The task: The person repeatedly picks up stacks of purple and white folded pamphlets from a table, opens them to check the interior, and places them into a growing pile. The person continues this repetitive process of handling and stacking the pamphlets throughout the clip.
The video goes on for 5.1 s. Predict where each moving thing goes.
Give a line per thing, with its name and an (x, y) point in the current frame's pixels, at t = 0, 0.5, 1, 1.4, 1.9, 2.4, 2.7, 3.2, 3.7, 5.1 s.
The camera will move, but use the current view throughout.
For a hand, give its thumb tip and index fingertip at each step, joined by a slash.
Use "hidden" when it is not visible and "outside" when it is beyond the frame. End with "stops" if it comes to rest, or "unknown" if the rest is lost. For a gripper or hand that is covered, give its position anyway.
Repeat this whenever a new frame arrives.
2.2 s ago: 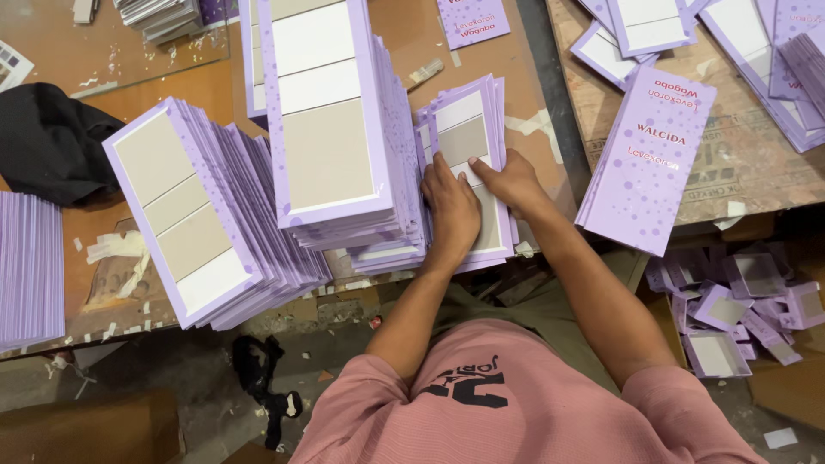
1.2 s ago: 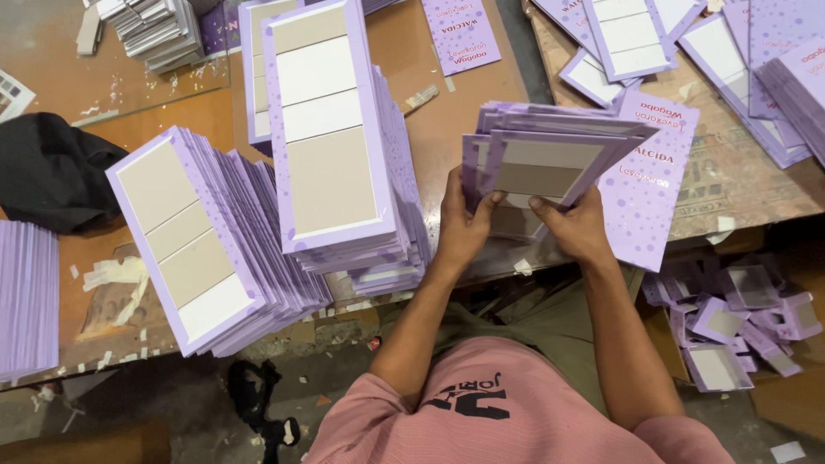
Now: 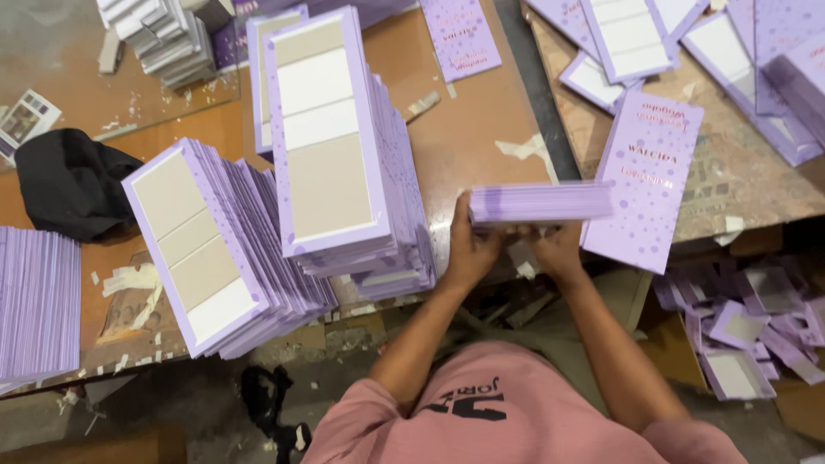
bundle of purple pamphlets with grey and white panels: (539, 209) (602, 192) (393, 222) (23, 379) (68, 313) (302, 352) (312, 303) (105, 320) (138, 221) (171, 237)
tall leaning stack of purple pamphlets: (232, 253) (232, 253) (232, 253) (232, 253) (232, 253) (232, 253) (232, 253) (232, 253) (232, 253) (214, 260)
left hand: (504, 224)/(486, 193) (513, 247)/(503, 223) (347, 346)/(323, 287) outside outside outside outside (17, 350)/(15, 332) (84, 222)/(100, 220) (74, 265)/(138, 217)
right hand: (517, 217)/(522, 214) (545, 230)/(548, 227) (484, 354)/(481, 284) (503, 291)/(496, 260) (512, 306)/(500, 276) (465, 400)/(426, 332) (423, 441)/(395, 407) (360, 442)/(330, 394) (403, 366)/(386, 329) (217, 254)/(235, 219)

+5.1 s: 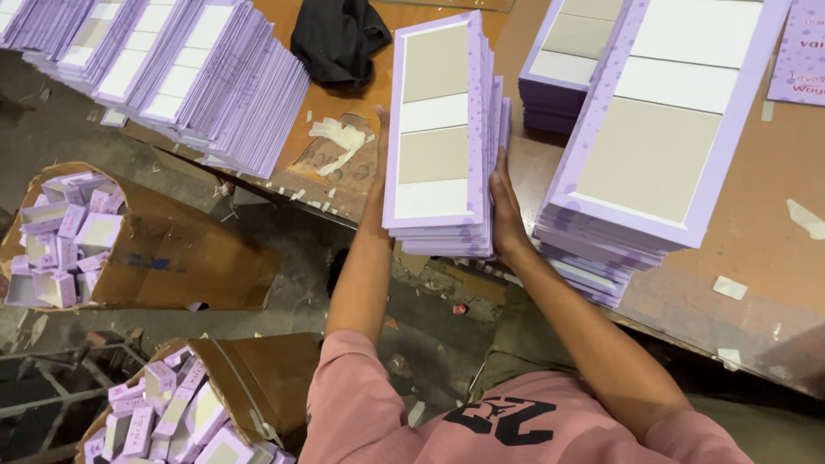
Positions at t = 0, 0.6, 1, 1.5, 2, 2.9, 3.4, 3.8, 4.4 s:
bundle of purple pamphlets with grey and white panels: (436, 126) (440, 126) (432, 124) (446, 101) stops
tall leaning stack of purple pamphlets: (451, 168) (445, 162) (447, 157) (464, 151) stops
left hand: (377, 107)/(428, 94) (377, 107)/(434, 96) (390, 113)/(432, 108) (354, 158)/(368, 143) outside outside outside outside outside
right hand: (493, 170)/(504, 145) (489, 159)/(493, 130) (483, 162)/(495, 131) (488, 286)/(496, 246) outside outside outside outside outside

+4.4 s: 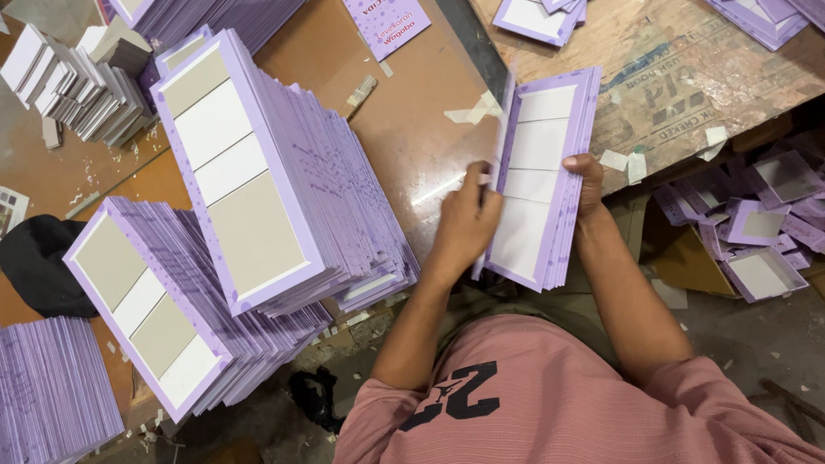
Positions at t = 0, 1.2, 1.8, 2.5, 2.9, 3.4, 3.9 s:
bundle of purple dotted Walcida pamphlets: (544, 178) (574, 189) (567, 184) (574, 189) (560, 188) (566, 183) (563, 181)
purple and white pamphlet: (496, 174) (447, 178) hidden hidden hidden hidden hidden
purple and white pamphlet: hidden (530, 163) (455, 177) (455, 177) hidden hidden hidden
purple and white pamphlet: hidden hidden hidden (538, 175) (457, 173) (451, 177) (451, 177)
left hand: (494, 192)/(489, 172) (534, 212)/(476, 165) (522, 205)/(469, 161) (540, 221)/(507, 163) (436, 193)/(423, 168) (572, 227)/(516, 159) (572, 223)/(515, 161)
right hand: (567, 159)/(532, 126) (588, 166)/(558, 130) (595, 166)/(537, 133) (578, 168)/(546, 136) (586, 169)/(545, 135) (583, 162)/(550, 133) (580, 160)/(548, 134)

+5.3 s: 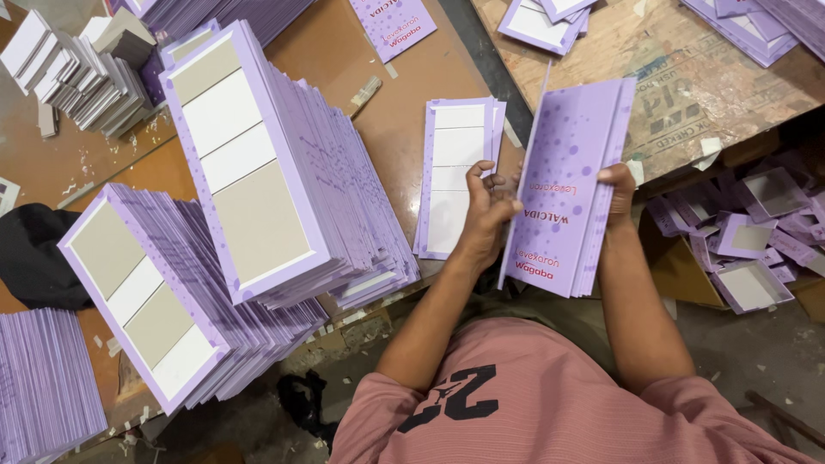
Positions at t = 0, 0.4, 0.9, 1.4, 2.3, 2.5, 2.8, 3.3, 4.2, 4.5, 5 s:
bundle of purple dotted Walcida pamphlets: (571, 188) (570, 190) (577, 185) (571, 187) (576, 194) (579, 195) (590, 206) (573, 215) (573, 205) (571, 205) (582, 217)
purple and white pamphlet: (526, 174) (469, 170) (457, 170) (457, 170) hidden hidden hidden hidden hidden hidden hidden
purple and white pamphlet: hidden hidden (550, 181) (500, 166) (467, 182) (467, 182) (467, 182) hidden hidden hidden hidden
purple and white pamphlet: hidden hidden hidden hidden hidden (563, 192) (561, 191) (507, 197) (465, 200) stops
left hand: (518, 209)/(490, 166) (500, 202)/(448, 158) (552, 216)/(518, 163) (473, 192)/(468, 163) (575, 237)/(528, 169) (567, 232)/(523, 169) (553, 231)/(510, 178) (524, 244)/(472, 196) (582, 259)/(538, 193) (574, 257)/(527, 182) (562, 249)/(524, 191)
right hand: (599, 171)/(567, 132) (605, 177)/(568, 136) (581, 170)/(546, 149) (594, 167)/(557, 140) (594, 172)/(567, 146) (599, 174)/(567, 147) (608, 189)/(570, 156) (605, 197)/(570, 163) (602, 181)/(558, 154) (608, 176)/(563, 150) (602, 195)/(541, 168)

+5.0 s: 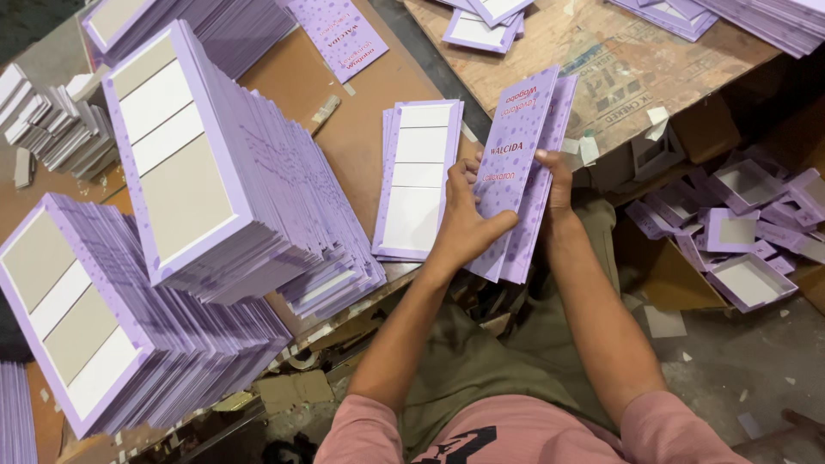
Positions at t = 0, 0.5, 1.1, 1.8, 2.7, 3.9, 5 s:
bundle of purple dotted Walcida pamphlets: (531, 180) (529, 180) (523, 178) (516, 179) stops
purple and white pamphlet: (511, 170) (511, 173) (508, 171) (498, 173) (500, 168) (433, 159) (449, 124)
left hand: (513, 211)/(474, 161) (515, 213)/(473, 162) (516, 211)/(472, 162) (513, 196)/(467, 143) (514, 190)/(486, 136) (402, 173)/(385, 145) (502, 187)/(466, 131)
right hand: (543, 150)/(492, 142) (538, 155)/(507, 136) (541, 156)/(511, 135) (533, 154)/(504, 134) (528, 156)/(500, 136) (534, 155)/(503, 136) (536, 142)/(507, 132)

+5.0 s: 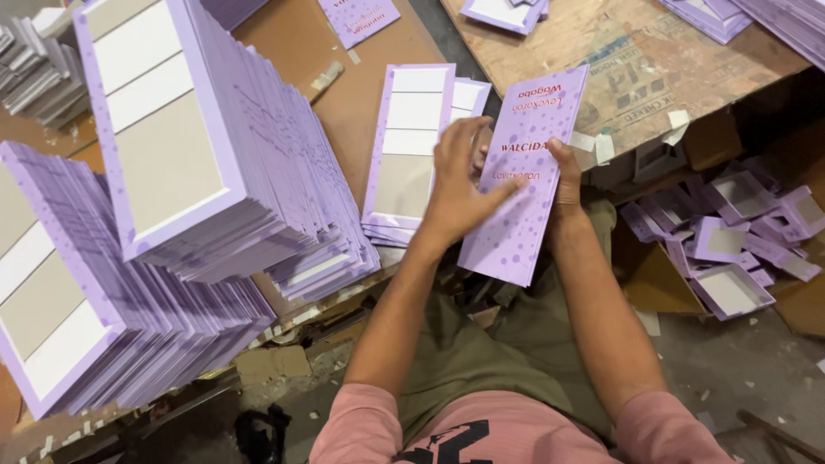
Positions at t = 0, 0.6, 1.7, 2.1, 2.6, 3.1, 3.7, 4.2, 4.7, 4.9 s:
purple and white pamphlet: hidden hidden (540, 155) (470, 93) (422, 110) (429, 142) (429, 142) (429, 142) (429, 142) hidden
purple and white pamphlet: hidden hidden hidden hidden hidden hidden hidden (527, 161) (468, 100) (439, 140)
left hand: (515, 187)/(482, 123) (534, 204)/(505, 134) (517, 187)/(493, 115) (444, 150)/(421, 100) (378, 108)/(361, 71) (495, 167)/(441, 105) (533, 202)/(486, 128) (530, 196)/(499, 125) (438, 136)/(433, 111) (416, 142)/(430, 122)
right hand: (555, 141)/(521, 126) (551, 143)/(516, 132) (540, 149)/(514, 140) (543, 157)/(507, 146) (546, 156)/(508, 142) (541, 153)/(509, 139) (550, 149)/(514, 137) (546, 151)/(513, 137) (548, 151)/(517, 138) (553, 150)/(502, 139)

